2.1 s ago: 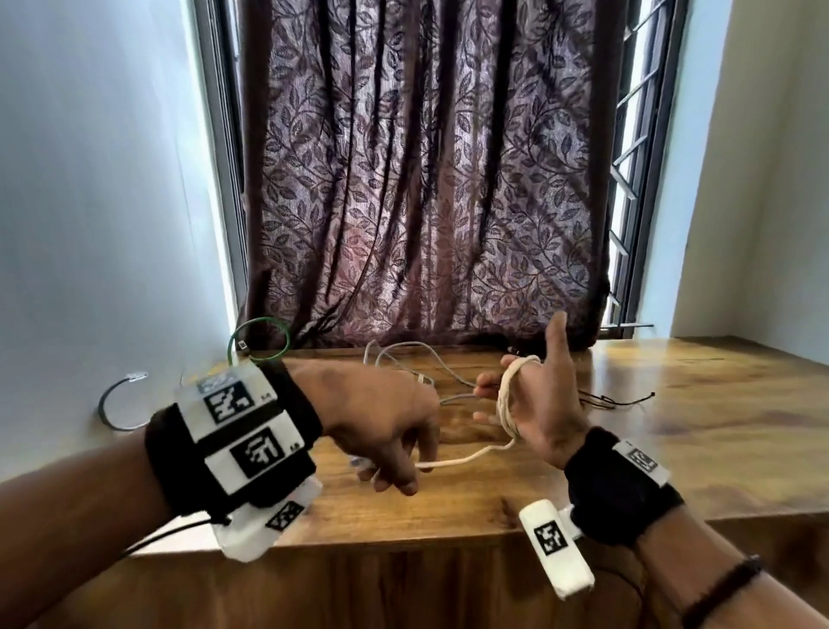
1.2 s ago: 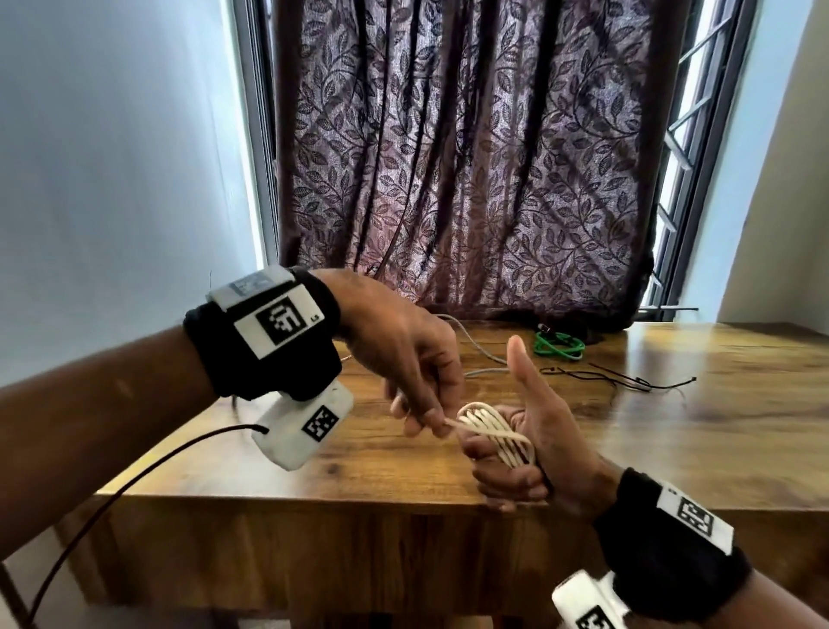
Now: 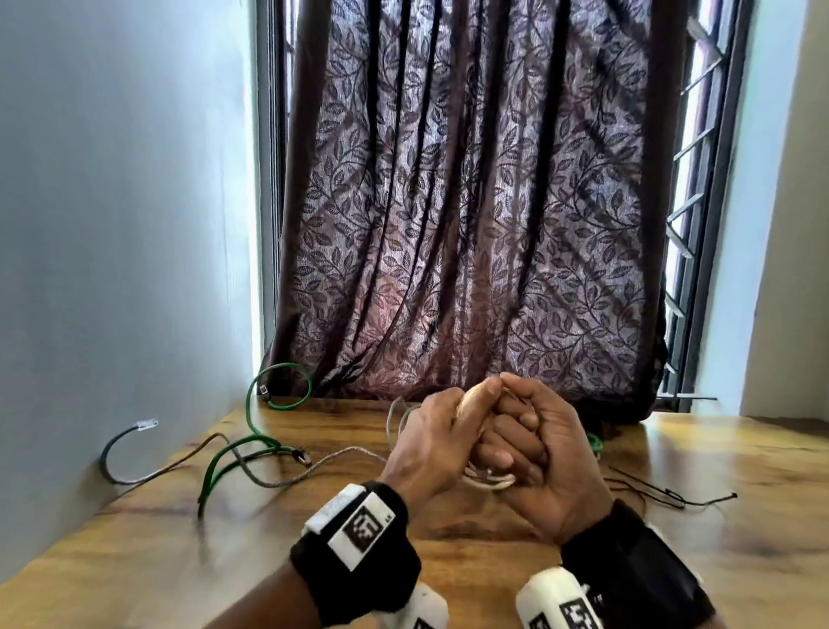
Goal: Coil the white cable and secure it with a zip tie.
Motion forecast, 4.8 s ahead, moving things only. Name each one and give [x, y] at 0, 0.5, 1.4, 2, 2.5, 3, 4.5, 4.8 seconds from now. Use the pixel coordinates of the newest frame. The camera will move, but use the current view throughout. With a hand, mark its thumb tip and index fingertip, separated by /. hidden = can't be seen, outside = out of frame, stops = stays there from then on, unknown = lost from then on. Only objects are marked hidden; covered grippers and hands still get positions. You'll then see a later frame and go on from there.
white cable: [490, 467] [431, 389] [430, 416] [437, 420] [433, 441] [435, 424] stops
black zip tie: hidden hidden [614, 479] [614, 479] [614, 479] [614, 479] [583, 389] [592, 410]
left hand: [500, 383]/[469, 431] [419, 359]/[427, 379] [401, 375]/[424, 408] [409, 390]/[432, 405] [433, 388]/[426, 419] [421, 374]/[416, 406] [420, 378]/[423, 411] [420, 378]/[423, 410]
right hand: [502, 374]/[535, 418] [436, 379]/[425, 397] [450, 393]/[435, 423] [451, 401]/[450, 425] [443, 414]/[444, 441] [585, 430]/[592, 438] [586, 398]/[579, 390] [604, 413]/[593, 403]

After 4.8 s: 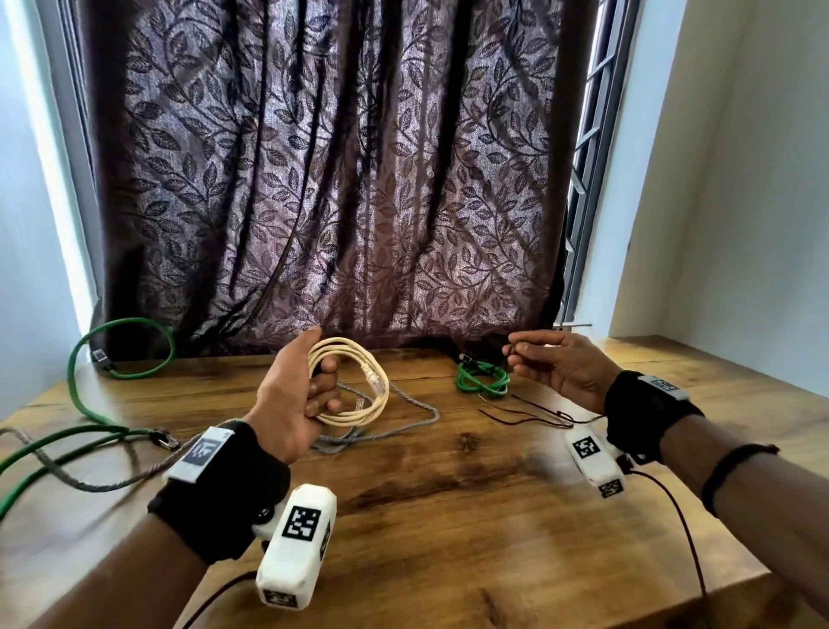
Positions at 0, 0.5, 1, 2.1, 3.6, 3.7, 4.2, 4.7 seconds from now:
white cable: [347, 383] [351, 389] [354, 388] [346, 391] [349, 384] [350, 385] [346, 394] [341, 402]
black zip tie: [509, 348] [476, 320] [450, 359] [365, 372] [346, 346] [348, 346] [348, 346] [344, 352]
left hand: [321, 327]/[327, 367] [322, 329]/[333, 370] [322, 329]/[335, 371] [314, 335]/[328, 365] [311, 340]/[331, 372] [312, 338]/[340, 368] [333, 344]/[336, 356] [342, 346]/[338, 359]
right hand: [520, 349]/[508, 340] [480, 315]/[466, 303] [453, 336]/[444, 330] [389, 310]/[379, 302] [350, 370]/[353, 364] [349, 370]/[352, 364] [345, 373]/[349, 364] [356, 342]/[352, 338]

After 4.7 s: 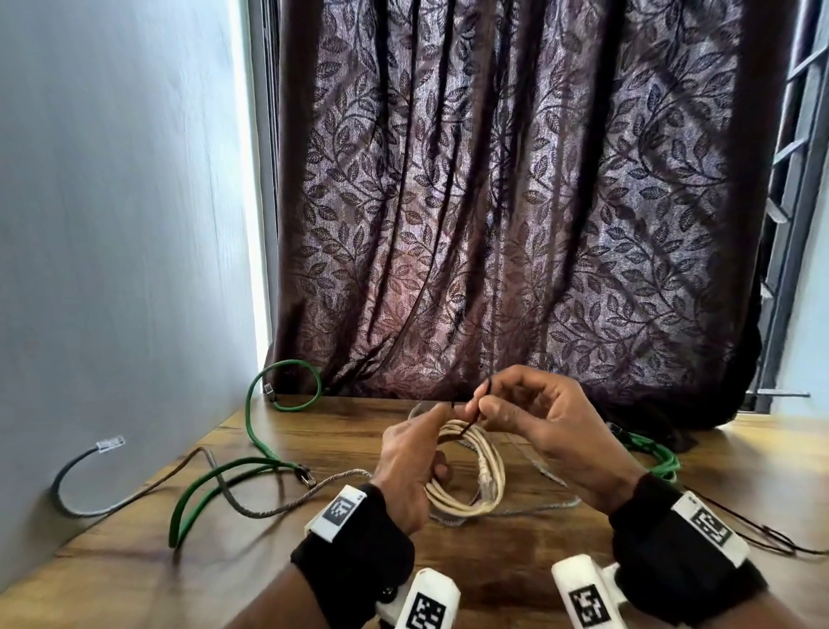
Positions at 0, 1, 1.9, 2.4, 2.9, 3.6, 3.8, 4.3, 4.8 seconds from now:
white cable: [466, 469] [466, 469] [454, 459] [452, 461] [453, 463] [445, 458] [445, 460] [448, 463] [453, 467]
black zip tie: [471, 418] [493, 386] [480, 374] [481, 372] [483, 376] [481, 373] [480, 375] [482, 379] [489, 376]
left hand: [469, 408]/[464, 421] [459, 404]/[465, 399] [442, 392]/[446, 382] [438, 396]/[444, 386] [443, 395]/[447, 387] [432, 392]/[436, 387] [435, 393]/[437, 385] [438, 394]/[442, 386] [452, 399]/[456, 393]
right hand: [485, 407]/[480, 401] [529, 370]/[520, 353] [515, 378]/[514, 367] [514, 380]/[515, 369] [509, 383]/[512, 372] [512, 382]/[514, 371] [512, 383]/[513, 372] [507, 387]/[511, 376] [514, 385]/[517, 373]

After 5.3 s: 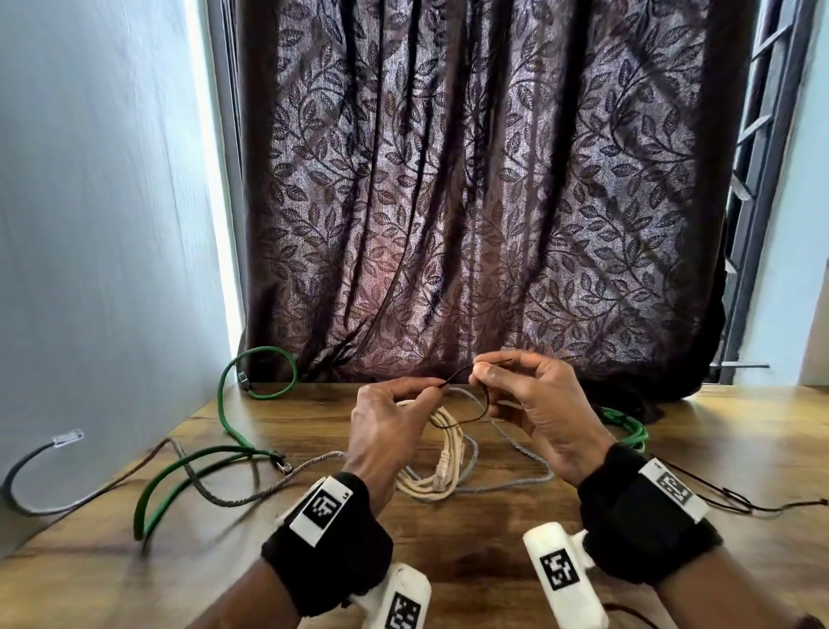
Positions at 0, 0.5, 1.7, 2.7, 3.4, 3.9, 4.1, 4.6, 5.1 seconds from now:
white cable: [435, 453] [442, 460] [454, 471] [487, 477] [469, 463] [456, 438] [446, 444] [461, 468] [484, 481]
black zip tie: [477, 396] [477, 407] [485, 384] [490, 401] [463, 395] [434, 359] [435, 360] [466, 380] [488, 388]
left hand: [438, 385]/[443, 380] [445, 393]/[454, 387] [470, 396]/[465, 411] [484, 407]/[475, 423] [459, 402]/[462, 416] [435, 384]/[435, 395] [429, 386]/[429, 397] [461, 404]/[453, 413] [477, 417]/[468, 426]
right hand: [480, 369]/[479, 363] [466, 384]/[469, 380] [514, 357]/[509, 358] [482, 379]/[484, 383] [471, 374]/[472, 381] [456, 397]/[435, 395] [442, 398]/[424, 403] [459, 400]/[464, 391] [468, 412]/[472, 404]

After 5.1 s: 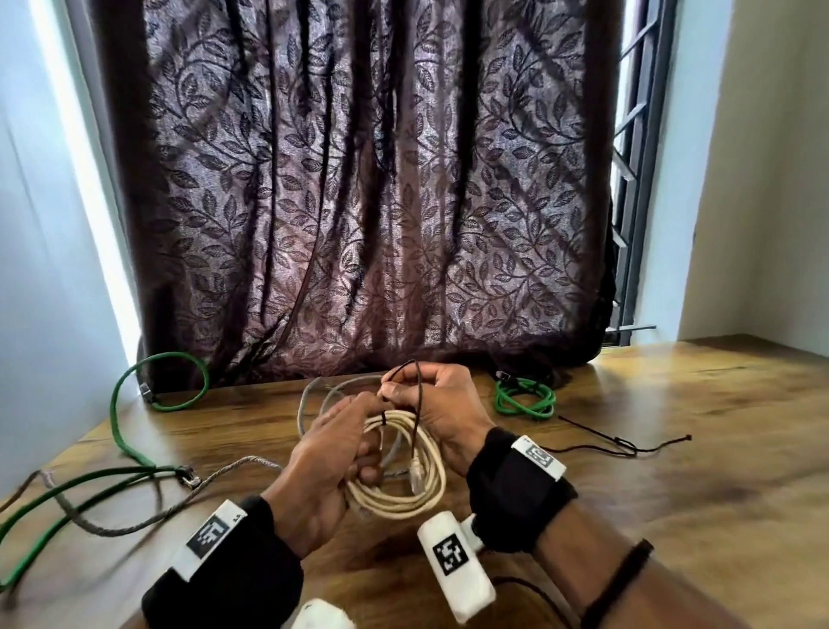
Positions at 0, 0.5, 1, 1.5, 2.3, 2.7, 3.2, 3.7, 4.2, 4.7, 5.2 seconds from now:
white cable: [398, 464] [378, 456] [371, 452] [370, 460] [365, 445] stops
black zip tie: [399, 372] [381, 363] [360, 384] [380, 360] [359, 354] [362, 348] [364, 351] [365, 353] [366, 349] [367, 351] [365, 360]
left hand: [389, 402]/[379, 412] [364, 401]/[351, 404] [358, 385]/[351, 392] [370, 394]/[354, 403] [351, 380]/[345, 384] [347, 382]/[333, 391] [344, 383]/[335, 392] [347, 385]/[340, 394] [345, 382]/[341, 394] [341, 384]/[343, 400] [331, 389]/[342, 399]
right hand: [383, 398]/[386, 390] [377, 374]/[379, 368] [402, 319]/[382, 350] [417, 344]/[414, 340] [370, 372]/[373, 366] [370, 370]/[376, 367] [369, 372]/[378, 376] [372, 372]/[384, 378] [371, 376]/[383, 385] [372, 370]/[384, 380] [361, 382]/[373, 388]

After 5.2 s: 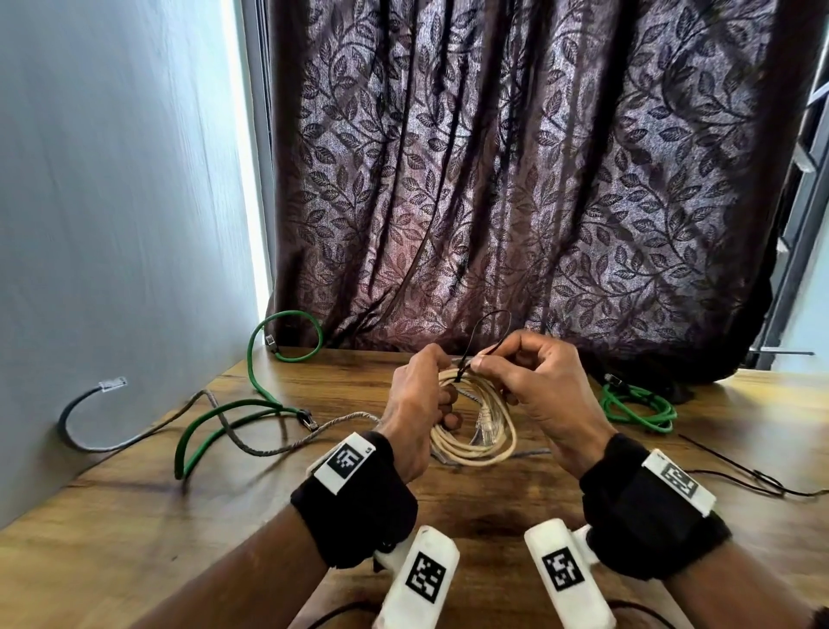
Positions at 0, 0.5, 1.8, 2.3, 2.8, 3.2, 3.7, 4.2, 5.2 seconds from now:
white cable: [474, 418] [484, 427] [479, 409] [477, 413] [484, 406] [488, 391] [478, 402] [482, 416] [457, 417]
black zip tie: [482, 340] [484, 349] [464, 360] [461, 366] [466, 364] [471, 345] [454, 351] [454, 367] [475, 313]
left hand: [445, 363]/[455, 374] [460, 372]/[467, 381] [476, 325]/[464, 339] [465, 328]/[460, 340] [466, 333]/[461, 342] [463, 315]/[455, 324] [445, 312]/[458, 325] [442, 297]/[425, 293] [467, 353]/[463, 367]
right hand: [477, 360]/[488, 367] [480, 373]/[489, 374] [483, 376]/[495, 369] [481, 380]/[492, 374] [488, 378]/[495, 370] [495, 362]/[500, 359] [485, 370]/[489, 363] [483, 385]/[490, 375] [530, 318]/[519, 315]

